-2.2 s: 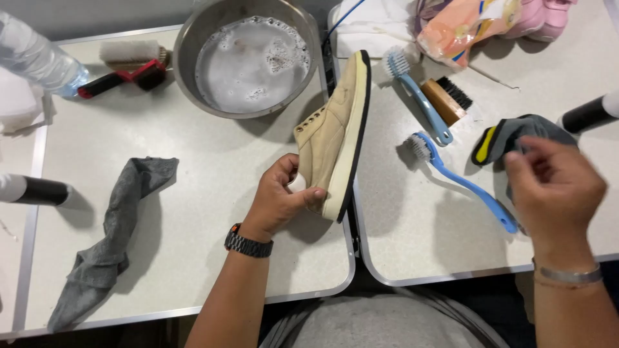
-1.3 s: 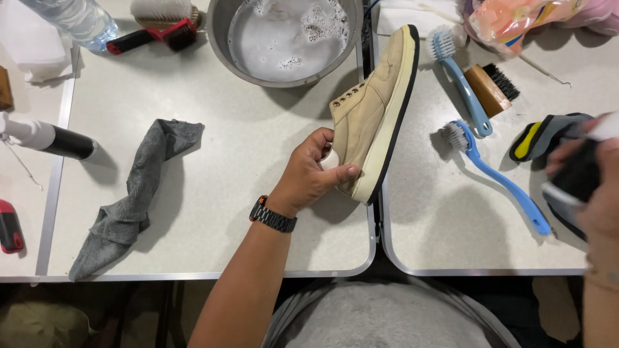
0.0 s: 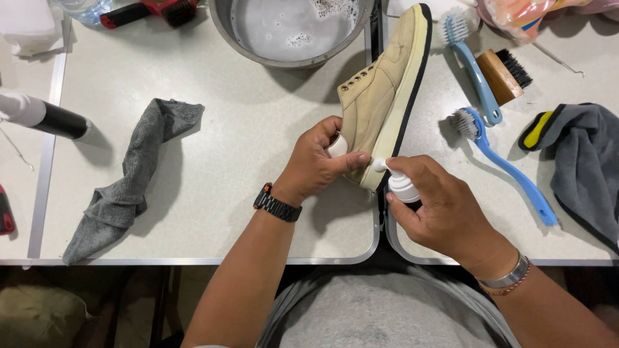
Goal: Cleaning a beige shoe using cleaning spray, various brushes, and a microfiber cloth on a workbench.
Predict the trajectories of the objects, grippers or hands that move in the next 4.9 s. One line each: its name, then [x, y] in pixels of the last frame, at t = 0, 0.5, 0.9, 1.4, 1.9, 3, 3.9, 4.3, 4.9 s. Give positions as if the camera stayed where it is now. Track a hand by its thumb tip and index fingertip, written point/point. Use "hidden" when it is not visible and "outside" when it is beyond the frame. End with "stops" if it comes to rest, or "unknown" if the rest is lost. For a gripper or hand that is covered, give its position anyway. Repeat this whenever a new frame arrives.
beige shoe: [384, 99] [378, 102] [396, 93] [414, 66] [411, 66] [408, 64] [435, 73] [502, 122] [394, 120]
black and white spray bottle: [403, 186] outside outside outside stops
curved bright blue brush: [503, 164] [503, 164] [503, 164] [503, 156] [501, 155] [475, 156] [546, 140] [565, 151] [491, 138]
left hand: [367, 158]/[361, 133] [376, 167]/[350, 162] [397, 138]/[396, 120] [418, 109]/[406, 59] [414, 103]/[409, 78] [408, 100]/[403, 74] [443, 105]/[421, 52] [514, 144]/[478, 95] [410, 101]/[388, 79]
right hand: [392, 199]/[391, 162] outside outside [520, 169]/[518, 158] [502, 183]/[480, 167] [492, 184]/[495, 146] [532, 169]/[553, 136] [551, 179]/[531, 160] [498, 161]/[474, 147]

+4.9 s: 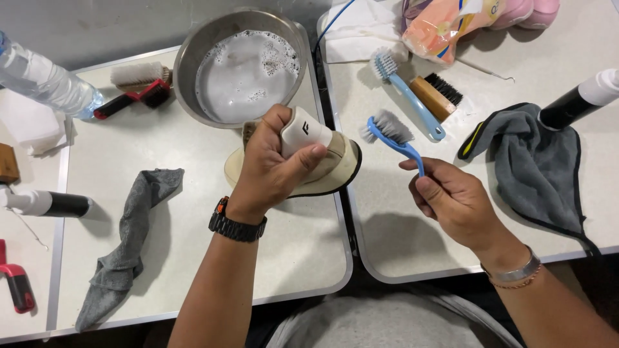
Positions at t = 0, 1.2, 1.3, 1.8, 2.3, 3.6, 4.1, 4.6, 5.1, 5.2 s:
beige shoe: [314, 162] [313, 158] [314, 157] [319, 151] [314, 153] [310, 178] [271, 178] stops
curved bright blue brush: [416, 158] [405, 164] [396, 184] [398, 179] [394, 183] [397, 181] [418, 159] [391, 171] [379, 172] [377, 172]
left hand: [321, 146]/[304, 131] [319, 137]/[305, 122] [321, 134]/[305, 120] [333, 123]/[318, 110] [321, 123]/[307, 110] [315, 168]/[299, 148] [354, 192]/[333, 178] [344, 191]/[335, 185] stops
right hand: [424, 177]/[406, 167] [404, 190]/[402, 180] [403, 190]/[401, 181] [402, 184]/[399, 174] [398, 192]/[394, 181] [401, 201]/[383, 193] [420, 189]/[407, 160] [400, 199]/[381, 167] [384, 198]/[370, 167] [383, 199]/[368, 169]

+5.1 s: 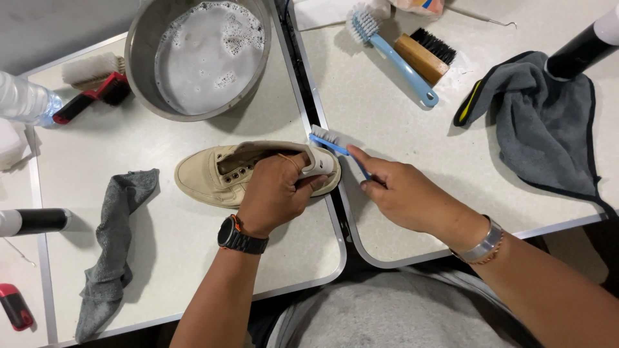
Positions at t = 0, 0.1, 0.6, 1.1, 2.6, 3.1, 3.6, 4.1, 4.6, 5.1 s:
beige shoe: [247, 172] [245, 171] [245, 175] [245, 168] [246, 163] [245, 166] [247, 167] [252, 164] [258, 166] [266, 170]
curved bright blue brush: [356, 159] [355, 158] [368, 166] [356, 142] [343, 173] [337, 186] [359, 162] [350, 155] [418, 175] [372, 200]
left hand: [327, 177]/[318, 171] [326, 177]/[317, 170] [325, 172]/[315, 160] [314, 123]/[296, 112] [306, 108]/[284, 99] [306, 108]/[284, 99] [324, 127]/[307, 133] [336, 137]/[314, 145] [340, 186]/[331, 178] [343, 200]/[317, 211]
right hand: [370, 183]/[353, 148] [368, 184]/[351, 151] [382, 197]/[369, 164] [360, 172]/[358, 131] [337, 190]/[350, 150] [333, 208]/[345, 164] [352, 184]/[361, 143] [350, 174]/[353, 132] [415, 198]/[412, 151] [380, 227]/[364, 181]

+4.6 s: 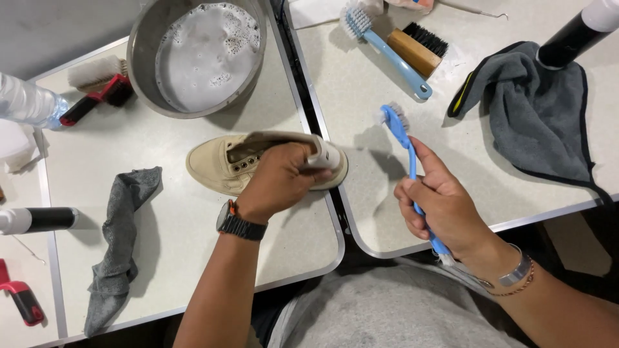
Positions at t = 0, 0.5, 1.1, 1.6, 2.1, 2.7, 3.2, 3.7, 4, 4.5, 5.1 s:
beige shoe: [255, 159] [263, 163] [264, 158] [327, 147] [302, 135] stops
curved bright blue brush: [412, 164] [367, 191] [416, 175] [442, 156] [369, 184] [342, 207] [349, 177] [357, 152] [352, 151] [343, 176] [350, 149]
left hand: [336, 177]/[327, 171] [339, 190]/[314, 202] [331, 194]/[308, 210] [286, 210]/[289, 191] [278, 182]/[282, 177] [278, 175]/[268, 189] [275, 175]/[264, 190] [278, 175]/[274, 189] [277, 176]/[270, 189] [278, 175]/[270, 190] [278, 180]/[268, 194]
right hand: [409, 187]/[406, 141] [376, 216]/[359, 173] [416, 198]/[400, 156] [434, 185]/[424, 169] [380, 202]/[374, 196] [356, 217]/[343, 214] [355, 203]/[343, 201] [363, 176]/[365, 177] [356, 173]/[362, 173] [359, 177]/[373, 186] [366, 168]/[357, 161]

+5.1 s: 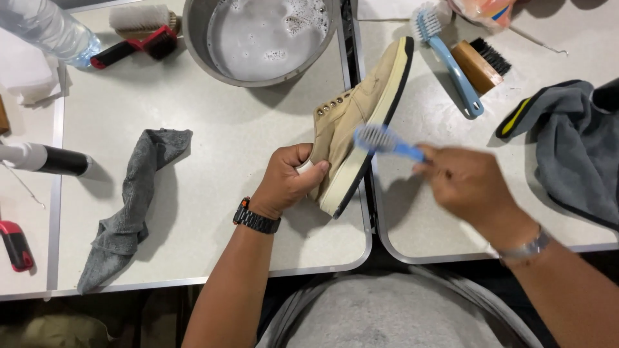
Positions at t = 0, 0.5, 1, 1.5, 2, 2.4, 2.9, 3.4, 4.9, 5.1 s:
beige shoe: [358, 124] [355, 129] [354, 128] [360, 128] [348, 137] [359, 133] [376, 139] [370, 138] [405, 147] [416, 152]
curved bright blue brush: [401, 148] [430, 107] [399, 169] [414, 176] [454, 159] [475, 162] stops
gray and yellow microfiber cloth: [574, 143] [574, 143] [574, 143] [574, 143] [574, 143] [554, 116] [542, 135] [615, 143] [510, 164] [524, 140]
left hand: [327, 164]/[312, 177] [326, 164]/[318, 176] [326, 164]/[316, 176] [327, 163]/[321, 171] [321, 162]/[325, 165] [334, 169]/[344, 151] [349, 172]/[359, 141] [354, 159]/[360, 120] [409, 137]/[406, 97] [409, 147]/[410, 111]
right hand: [419, 168]/[410, 161] [433, 135]/[437, 128] [405, 194]/[400, 192] [426, 206]/[406, 202] [483, 172]/[465, 160] [541, 139]/[577, 101] [548, 136]/[530, 126] outside [448, 194]/[446, 151] [452, 219]/[454, 168]

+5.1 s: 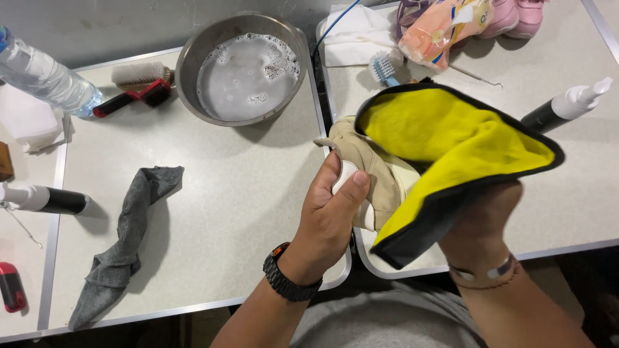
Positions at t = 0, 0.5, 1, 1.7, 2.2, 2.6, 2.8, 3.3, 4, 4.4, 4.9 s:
beige shoe: [369, 174] [356, 152] [355, 168] [373, 182] [338, 157] [324, 141] [320, 153] [328, 180] [293, 168] [306, 171] [303, 170]
curved bright blue brush: [438, 182] [438, 182] [438, 182] [438, 182] [438, 182] [438, 182] [438, 182] [438, 182] [423, 179] stops
gray and yellow microfiber cloth: [455, 159] [394, 194] [401, 210] [428, 232] [425, 228] [540, 178] [563, 132] [480, 149] stops
left hand: [362, 170]/[363, 141] [368, 178]/[330, 151] [378, 192]/[331, 167] [378, 215]/[366, 168] [381, 216]/[357, 165] [340, 226]/[333, 201] [317, 224]/[316, 201] [294, 233]/[292, 222] [271, 197]/[273, 167] [301, 196]/[306, 169] [306, 192]/[310, 166]
right hand: [403, 228]/[402, 185] [410, 227]/[409, 184] [460, 194]/[430, 183] [423, 223]/[439, 252] [416, 234]/[437, 231] [535, 172]/[580, 158] [605, 119]/[585, 118] [502, 182]/[496, 181] [424, 189]/[420, 167] [422, 189]/[417, 173] [421, 188]/[414, 172]

